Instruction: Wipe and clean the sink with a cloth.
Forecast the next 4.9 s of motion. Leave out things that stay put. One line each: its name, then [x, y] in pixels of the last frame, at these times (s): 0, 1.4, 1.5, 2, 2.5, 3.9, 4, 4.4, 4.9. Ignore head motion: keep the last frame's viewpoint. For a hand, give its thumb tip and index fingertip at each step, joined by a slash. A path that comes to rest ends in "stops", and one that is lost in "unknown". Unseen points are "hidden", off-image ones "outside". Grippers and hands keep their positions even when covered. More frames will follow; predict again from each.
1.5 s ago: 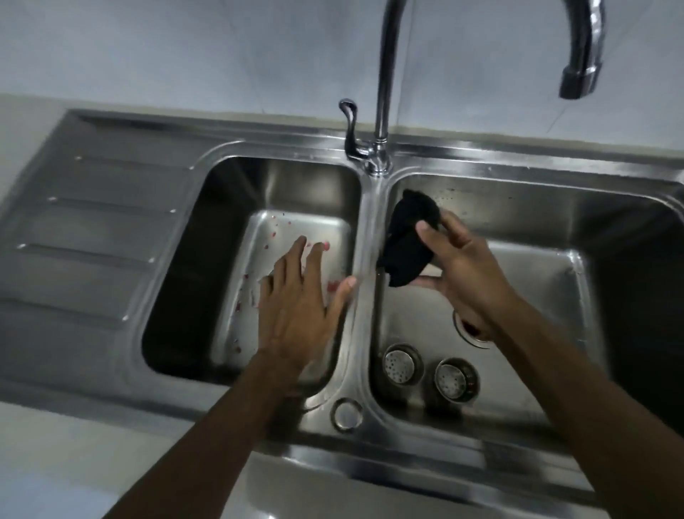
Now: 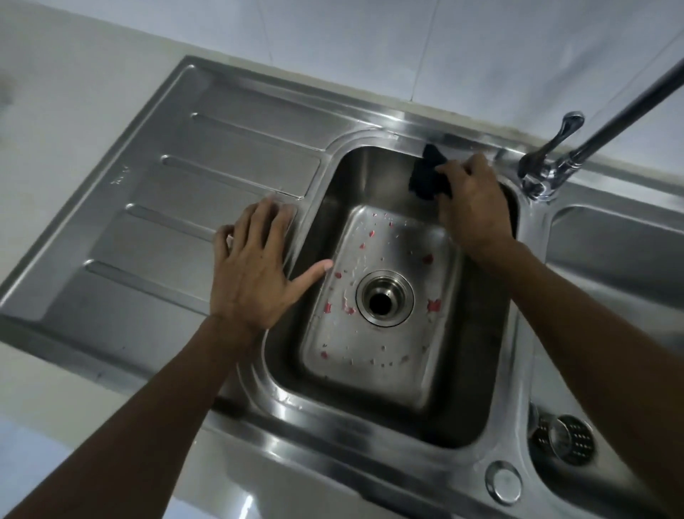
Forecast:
black cloth: [430, 174] [413, 235] [427, 246] [386, 340] [330, 320] [391, 278] [394, 283] [377, 295] [357, 246]
left hand: [329, 261]/[288, 209] [318, 250]/[283, 208] stops
right hand: [443, 200]/[445, 170] [412, 261]/[433, 234] [425, 281]/[448, 251] [393, 375]/[401, 338] [336, 341]/[332, 306] [379, 267]/[371, 270] [370, 285]/[367, 289] [398, 304]/[383, 295] [352, 251]/[363, 231]

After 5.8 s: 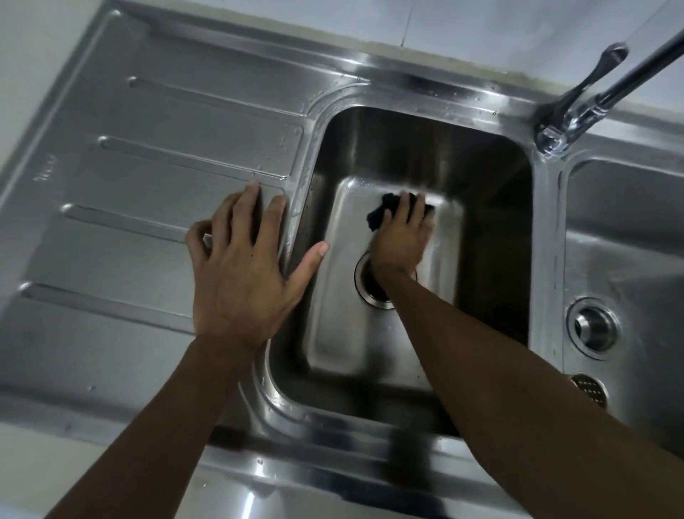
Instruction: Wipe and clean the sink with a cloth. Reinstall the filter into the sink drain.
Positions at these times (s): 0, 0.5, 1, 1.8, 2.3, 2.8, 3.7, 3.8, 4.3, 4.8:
black cloth: [393, 211] [319, 306] [353, 362] outside outside outside outside stops
perforated metal drain filter: hidden hidden [580, 396] [580, 396] [580, 396] [580, 396] [580, 396] [580, 396] [577, 395] [600, 355]
left hand: [318, 243]/[274, 198] [316, 244]/[276, 199] [333, 263]/[289, 221] outside outside outside outside [673, 439]/[645, 354] [591, 407]/[585, 362] [623, 388]/[611, 330]
right hand: [388, 214]/[405, 199] [321, 315]/[315, 290] [329, 388]/[336, 385] outside outside outside outside outside [600, 420]/[594, 371] [637, 376]/[629, 332]

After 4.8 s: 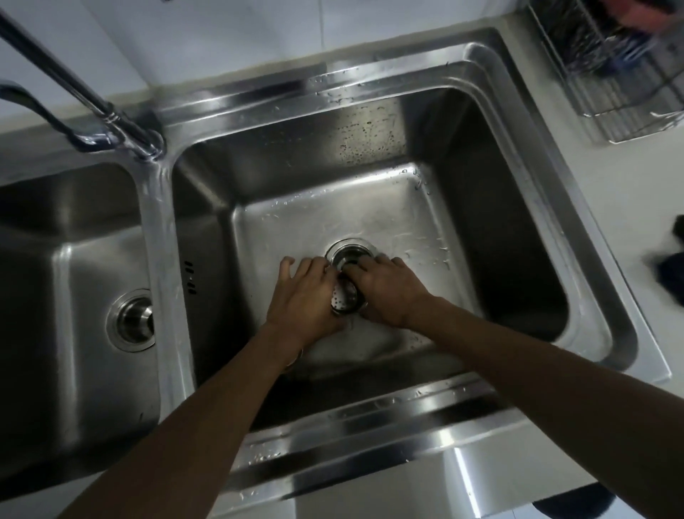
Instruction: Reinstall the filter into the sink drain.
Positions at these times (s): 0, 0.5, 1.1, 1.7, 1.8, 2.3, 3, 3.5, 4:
perforated metal drain filter: [344, 293] [355, 268] stops
perforated metal drain filter: [284, 349] [284, 349] [284, 349] [292, 346] [290, 342] [316, 271] [49, 323] [123, 328] [132, 325]
left hand: [354, 317]/[337, 269] [359, 283]/[346, 238] [315, 319]/[292, 258] [294, 354]/[280, 309] [299, 354]/[280, 303] [330, 301]/[297, 236] [84, 345]/[27, 296] [140, 341]/[112, 292] [143, 344]/[120, 290]
right hand: [361, 301]/[348, 264] [363, 279]/[354, 239] [328, 316]/[308, 257] [292, 362]/[285, 305] [291, 360]/[286, 303] [331, 302]/[310, 234] [58, 357]/[44, 288] [132, 346]/[126, 301] [142, 348]/[133, 293]

